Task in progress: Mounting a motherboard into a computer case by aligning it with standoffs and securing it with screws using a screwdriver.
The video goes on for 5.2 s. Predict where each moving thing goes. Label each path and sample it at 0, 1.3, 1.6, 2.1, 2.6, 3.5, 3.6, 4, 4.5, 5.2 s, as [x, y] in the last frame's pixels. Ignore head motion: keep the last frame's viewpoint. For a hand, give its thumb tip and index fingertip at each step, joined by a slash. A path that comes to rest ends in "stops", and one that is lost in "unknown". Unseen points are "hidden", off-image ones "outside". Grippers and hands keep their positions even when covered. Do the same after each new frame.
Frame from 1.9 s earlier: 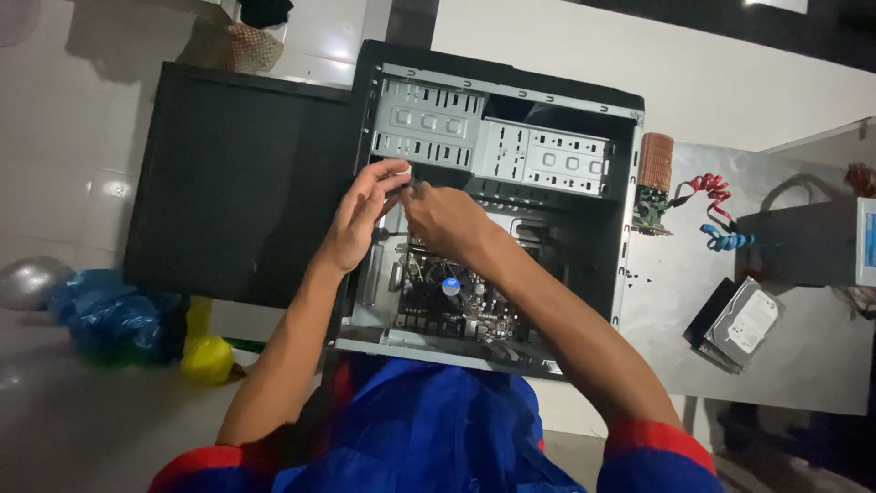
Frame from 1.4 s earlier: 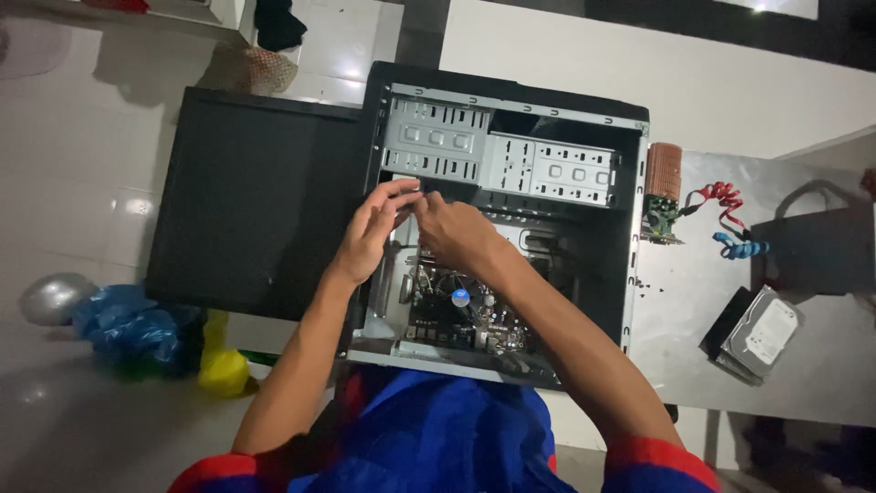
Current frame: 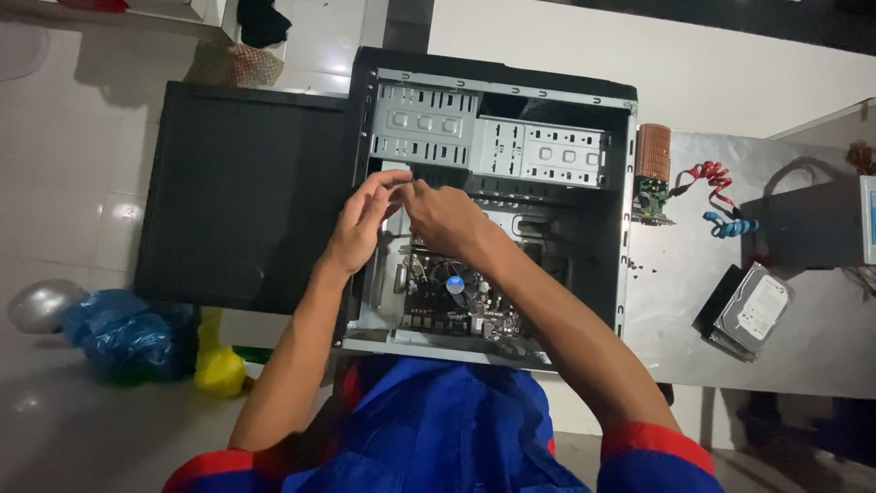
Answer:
red and white screwdriver: hidden hidden hidden [512, 201] [506, 233] [508, 223] [506, 219] [445, 201] [433, 209] [435, 208]
left hand: [384, 185]/[409, 175] [383, 184]/[409, 176] [381, 182]/[405, 171] [399, 180]/[415, 174] [440, 185]/[454, 205] [433, 175]/[450, 186] [442, 183]/[451, 183] [339, 132]/[366, 132] [328, 128]/[359, 130] [328, 129]/[359, 129]
right hand: [416, 224]/[415, 199] [411, 225]/[406, 200] [415, 227]/[406, 193] [507, 178]/[504, 187] [487, 217]/[491, 231] [489, 189]/[494, 215] [491, 182]/[493, 208] [420, 214]/[436, 189] [412, 221]/[424, 200] [411, 219]/[426, 199]

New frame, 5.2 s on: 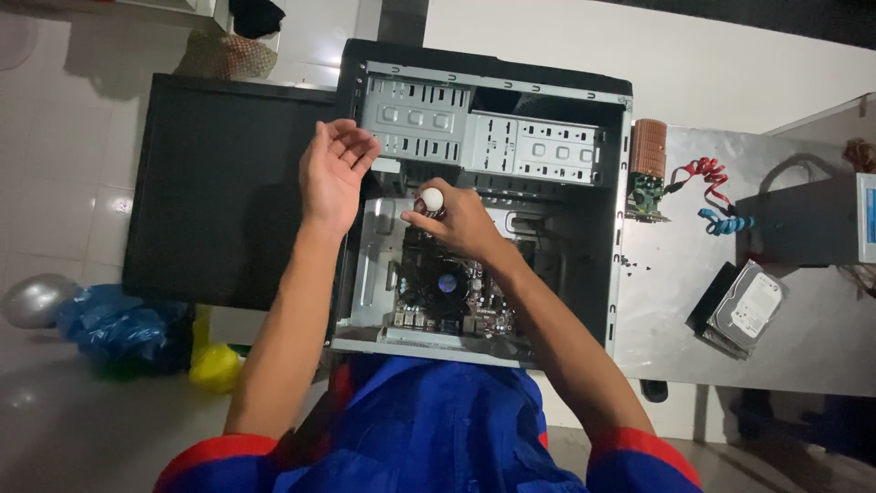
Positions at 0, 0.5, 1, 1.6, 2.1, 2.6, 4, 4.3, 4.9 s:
red and white screwdriver: [427, 204] [420, 201] [400, 211] [400, 211] [441, 214] [607, 217] [652, 276] [643, 268] [644, 266]
left hand: [316, 123]/[348, 124] [316, 123]/[349, 124] [317, 123]/[349, 124] [322, 123]/[356, 126] [391, 144]/[412, 153] [492, 249]/[488, 228] [493, 268]/[486, 237] stops
right hand: [402, 216]/[418, 196] [401, 211]/[411, 181] [399, 226]/[389, 202] [398, 226]/[394, 203] [442, 229]/[435, 201] [623, 208]/[644, 184] [637, 275]/[656, 270] [630, 267]/[645, 261] [633, 266]/[651, 259]

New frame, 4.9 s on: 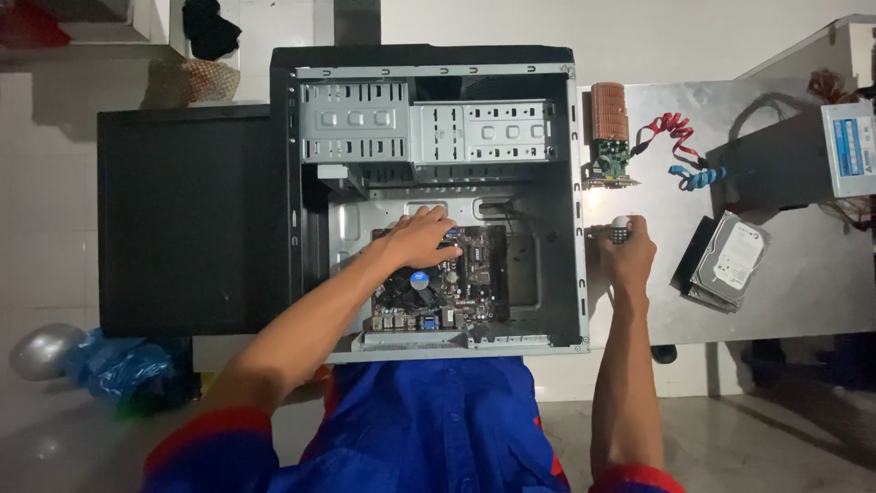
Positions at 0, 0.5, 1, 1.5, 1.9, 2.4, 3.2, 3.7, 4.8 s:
red and white screwdriver: [615, 231] [609, 230] [621, 231] [622, 232] [607, 215] [635, 218] [640, 263] [633, 269] [552, 284]
left hand: [460, 252]/[453, 229] [459, 251]/[453, 228] [460, 249]/[452, 225] [460, 250]/[452, 227] [459, 247]/[452, 228] [458, 247]/[452, 229] [459, 244]/[453, 228] [507, 261]/[516, 243] [503, 307]/[506, 290]
right hand: [604, 234]/[621, 224] [598, 228]/[615, 222] [604, 230]/[624, 221] [605, 229]/[625, 221] [588, 215]/[608, 209] [615, 215]/[636, 204] [626, 238]/[649, 237] [588, 255]/[624, 244] [522, 325]/[553, 270]

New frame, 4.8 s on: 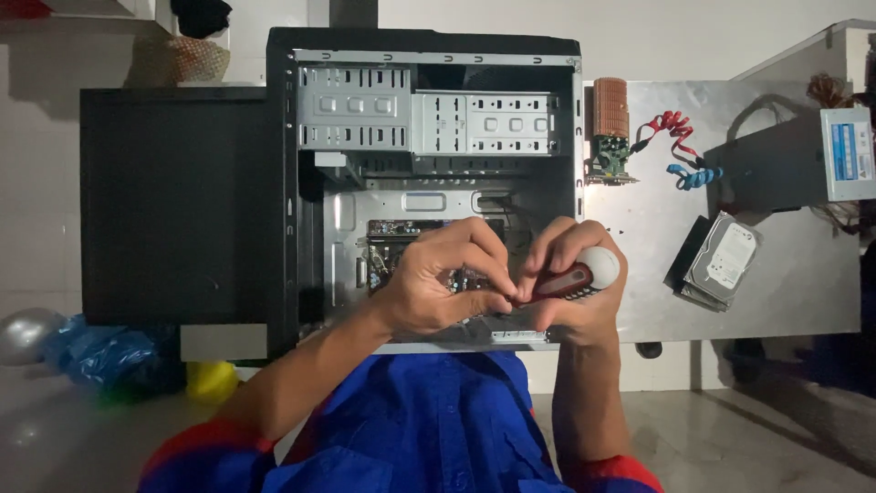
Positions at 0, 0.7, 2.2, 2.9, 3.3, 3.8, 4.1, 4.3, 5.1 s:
red and white screwdriver: [558, 283] [570, 289] [602, 232] [598, 231] [637, 243] [651, 270] [681, 269] [658, 247] [494, 226]
small screw: hidden hidden hidden hidden hidden [584, 300] [594, 288] [559, 269] hidden
left hand: [511, 306]/[514, 288] [524, 293]/[525, 293] [446, 231]/[452, 216] [443, 228]/[450, 214] [440, 227]/[447, 213] [442, 227]/[449, 213] [442, 229]/[451, 211] [455, 229]/[460, 210] [468, 237]/[471, 226]
right hand: [527, 324]/[560, 269] [519, 296]/[555, 280] [588, 232]/[603, 226] [585, 229]/[598, 227] [614, 233]/[632, 224] [646, 254]/[674, 240] [674, 279]/[711, 249] [656, 248]/[699, 222] [461, 237]/[483, 209]

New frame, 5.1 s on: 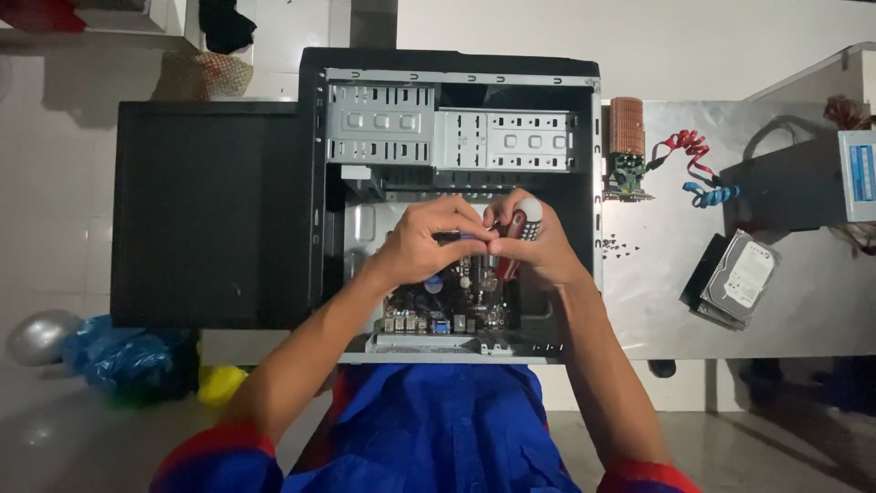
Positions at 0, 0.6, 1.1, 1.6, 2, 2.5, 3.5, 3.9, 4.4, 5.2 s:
red and white screwdriver: [515, 240] [560, 216] [573, 240] [563, 242] [560, 241] [539, 241] [535, 228] stops
small screw: hidden hidden [457, 226] [451, 223] [454, 219] [449, 199] [446, 192] stops
left hand: [490, 249]/[493, 238] [460, 207]/[456, 196] [443, 208]/[448, 202] [447, 219]/[449, 208] [451, 219]/[452, 209] [443, 198]/[441, 189] [432, 188]/[440, 179] [433, 188]/[442, 180] [433, 187]/[441, 180] [429, 182]/[445, 173]
right hand: [482, 249]/[504, 222] [625, 190]/[580, 181] [677, 262]/[624, 221] [649, 279]/[615, 231] [629, 275]/[608, 234] [537, 267]/[571, 240] [534, 248]/[564, 221] [536, 245]/[565, 219] stops

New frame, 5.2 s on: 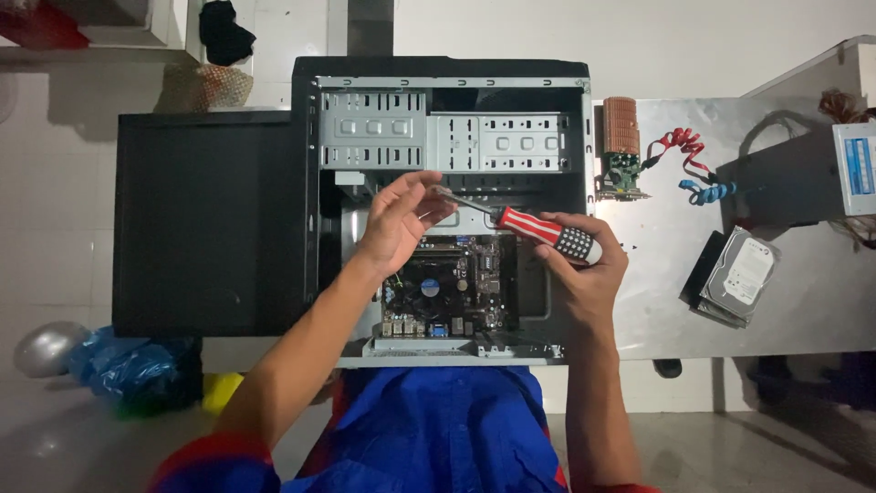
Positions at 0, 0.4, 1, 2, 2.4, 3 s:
red and white screwdriver: [528, 226] [575, 240] [531, 233] [511, 233] [511, 234] [487, 230]
small screw: [435, 189] [491, 217] hidden hidden hidden hidden
left hand: [420, 185]/[436, 176] [463, 225]/[457, 215] [467, 291]/[450, 242] [452, 301]/[450, 241] [450, 302]/[450, 240] [458, 281]/[447, 253]
right hand: [533, 246]/[560, 219] [578, 252]/[609, 230] [518, 243]/[536, 219] [507, 253]/[509, 223] [506, 249]/[509, 221] [480, 244]/[485, 220]

